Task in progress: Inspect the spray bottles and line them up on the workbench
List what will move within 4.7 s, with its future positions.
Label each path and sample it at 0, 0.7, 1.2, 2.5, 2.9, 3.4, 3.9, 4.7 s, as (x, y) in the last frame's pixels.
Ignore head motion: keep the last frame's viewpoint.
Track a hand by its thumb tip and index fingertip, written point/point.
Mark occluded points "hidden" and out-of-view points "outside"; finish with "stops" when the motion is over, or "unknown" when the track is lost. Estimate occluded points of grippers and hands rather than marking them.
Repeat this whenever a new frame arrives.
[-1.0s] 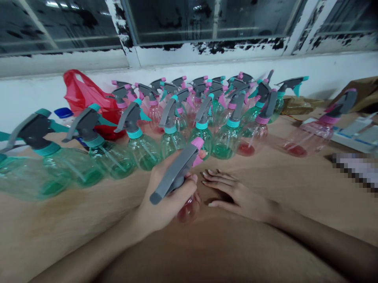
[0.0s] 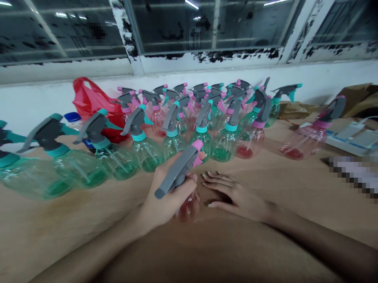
pink spray bottle with grey trigger head: (187, 188) (185, 190) (186, 189) (240, 178) (295, 157) (284, 133) (276, 126) (278, 131)
left hand: (192, 174)/(196, 172) (189, 177)/(196, 175) (194, 176)/(197, 178) (252, 164)/(251, 156) (305, 175)/(282, 143) (260, 191)/(262, 177) (277, 182)/(274, 169) (284, 176)/(285, 166)
right hand: (213, 208)/(202, 183) (213, 208)/(203, 184) (213, 207)/(202, 181) (231, 212)/(228, 174) (291, 180)/(292, 152) (279, 144)/(287, 128) (274, 135)/(284, 118) (302, 132)/(309, 121)

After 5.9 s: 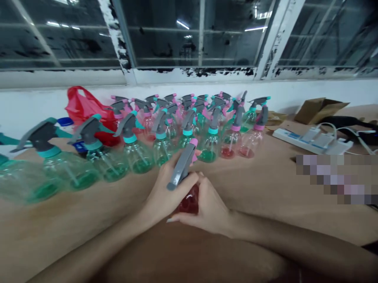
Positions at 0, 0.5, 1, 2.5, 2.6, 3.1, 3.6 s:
pink spray bottle with grey trigger head: (187, 186) (159, 185) stops
left hand: (194, 172)/(199, 155) (165, 171)/(171, 158) (167, 172)/(174, 155) (166, 168)/(170, 168) stops
right hand: (171, 221)/(181, 182) (187, 203)/(182, 176) (194, 197)/(188, 179) stops

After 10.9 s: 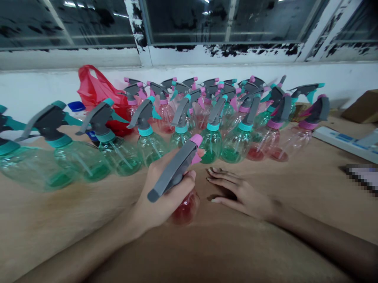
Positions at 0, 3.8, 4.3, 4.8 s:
pink spray bottle with grey trigger head: (180, 190) (257, 180) (330, 175) (330, 140)
right hand: (216, 202)/(207, 180) (261, 216)/(257, 177) (326, 193)/(328, 173) (321, 147)/(332, 134)

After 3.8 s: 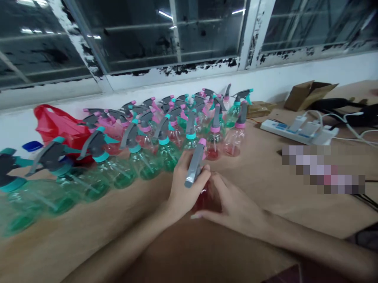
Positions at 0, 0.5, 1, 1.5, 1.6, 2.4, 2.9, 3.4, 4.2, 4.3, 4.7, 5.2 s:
pink spray bottle with grey trigger head: (203, 183) (255, 166) (263, 135) (255, 129) (258, 128) (260, 136) stops
green spray bottle with grey trigger head: (12, 211) (12, 211) (12, 211) (12, 211) (12, 211) (12, 211) (12, 211) (3, 218) (114, 221) (133, 212) (165, 198) (156, 205)
right hand: (197, 215)/(199, 182) (250, 182)/(252, 165) (255, 143)/(262, 131) (250, 135)/(257, 124) (254, 137)/(264, 118) (159, 221)/(152, 200) (56, 262)/(48, 245) (15, 280)/(8, 262) (101, 282)/(105, 217) (122, 270)/(126, 206) (160, 244)/(162, 189) (150, 253)/(154, 185)

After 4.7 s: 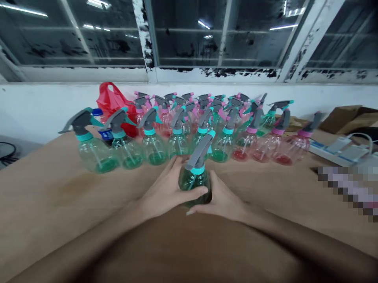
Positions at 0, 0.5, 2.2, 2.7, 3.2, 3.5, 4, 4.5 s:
green spray bottle with grey trigger head: (196, 177) (190, 178) (177, 167) stops
left hand: (204, 189)/(196, 161) (206, 160)/(207, 150) (186, 161)/(198, 148) (183, 159)/(195, 153) (184, 159)/(191, 155) (185, 158)/(191, 158) (185, 158)/(193, 148) (185, 158)/(190, 152)
right hand: (191, 212)/(196, 168) (182, 217)/(191, 162) (205, 192)/(199, 174) stops

